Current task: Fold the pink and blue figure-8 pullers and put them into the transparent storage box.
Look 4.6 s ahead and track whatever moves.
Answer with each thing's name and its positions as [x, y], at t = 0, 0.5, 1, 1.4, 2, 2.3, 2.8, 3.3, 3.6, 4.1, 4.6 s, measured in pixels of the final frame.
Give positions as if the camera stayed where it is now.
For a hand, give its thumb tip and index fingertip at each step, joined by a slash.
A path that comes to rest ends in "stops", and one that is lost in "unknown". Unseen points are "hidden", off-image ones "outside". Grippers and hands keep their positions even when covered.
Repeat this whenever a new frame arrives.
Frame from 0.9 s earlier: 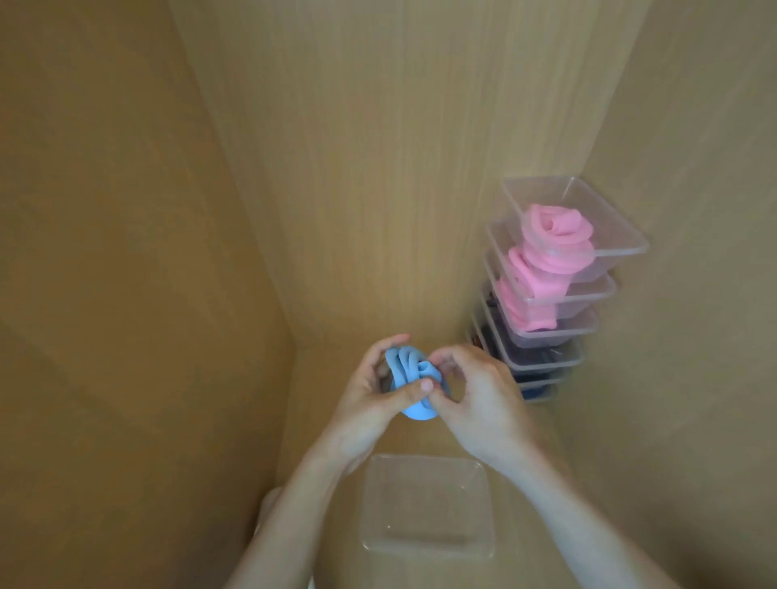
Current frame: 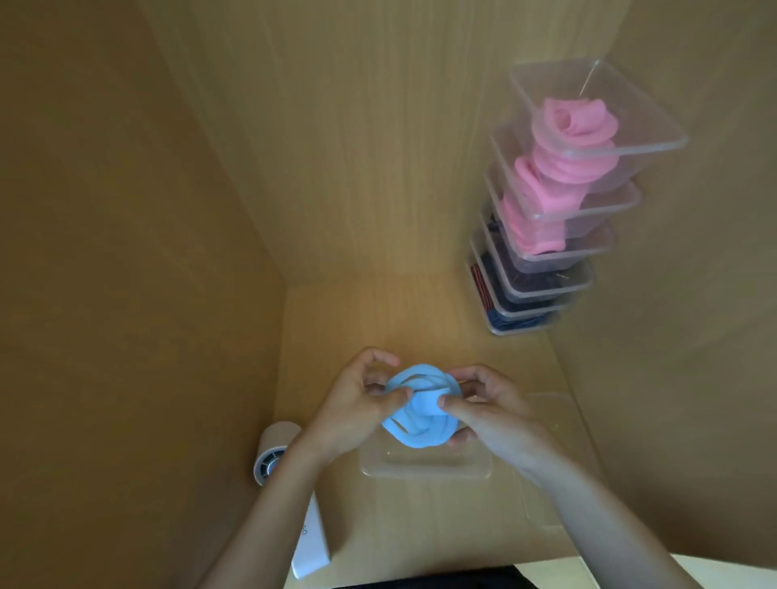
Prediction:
blue figure-8 puller: [421, 404] [415, 433] [422, 432] [443, 431] [436, 432] [427, 434] [427, 434] [427, 434] [427, 434] [427, 434] [433, 437]
transparent box lid: [559, 449] [559, 449] [559, 449] [553, 444] [529, 400] [465, 394] [432, 429] [423, 434] [422, 434] [428, 434] [437, 441]
left hand: [408, 391]/[399, 366] [400, 447]/[412, 411] [411, 437]/[419, 407] [444, 434]/[460, 420] [425, 419]/[433, 386] [398, 401]/[406, 345] [382, 430]/[382, 429] [392, 437]/[362, 385] [392, 443]/[369, 384] [436, 433]/[415, 380] [419, 427]/[420, 379]
right hand: [437, 401]/[441, 382] [433, 421]/[445, 411] [445, 426]/[445, 412] [506, 450]/[522, 458] [528, 418]/[533, 419] [479, 475]/[486, 455] [490, 408]/[484, 403] [465, 391]/[454, 387] [461, 393]/[449, 387] [448, 418]/[447, 377] [444, 474]/[444, 397]

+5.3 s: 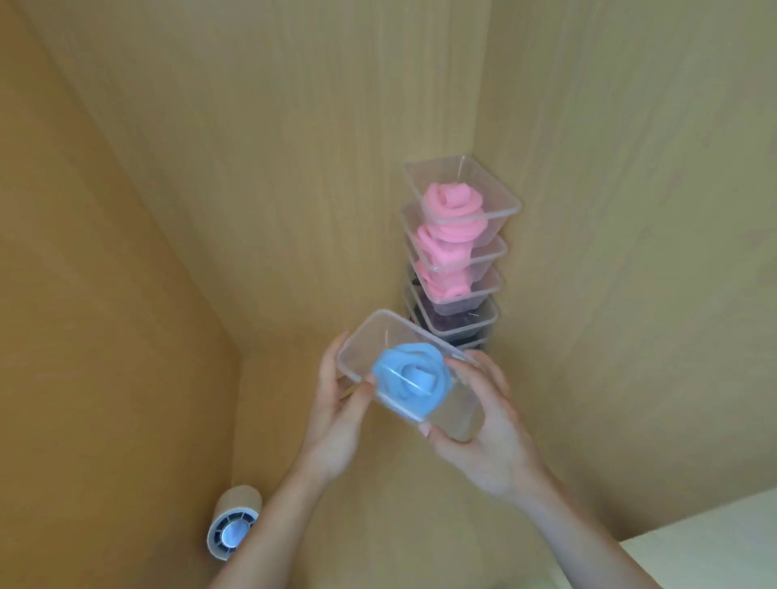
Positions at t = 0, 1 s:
blue figure-8 puller: [412, 379] [467, 153]
transparent storage box: [413, 381] [464, 166]
transparent box lid: [409, 373] [465, 148]
left hand: [376, 379]/[356, 335] [412, 144]/[403, 117]
right hand: [425, 431]/[443, 364] [460, 220]/[483, 161]

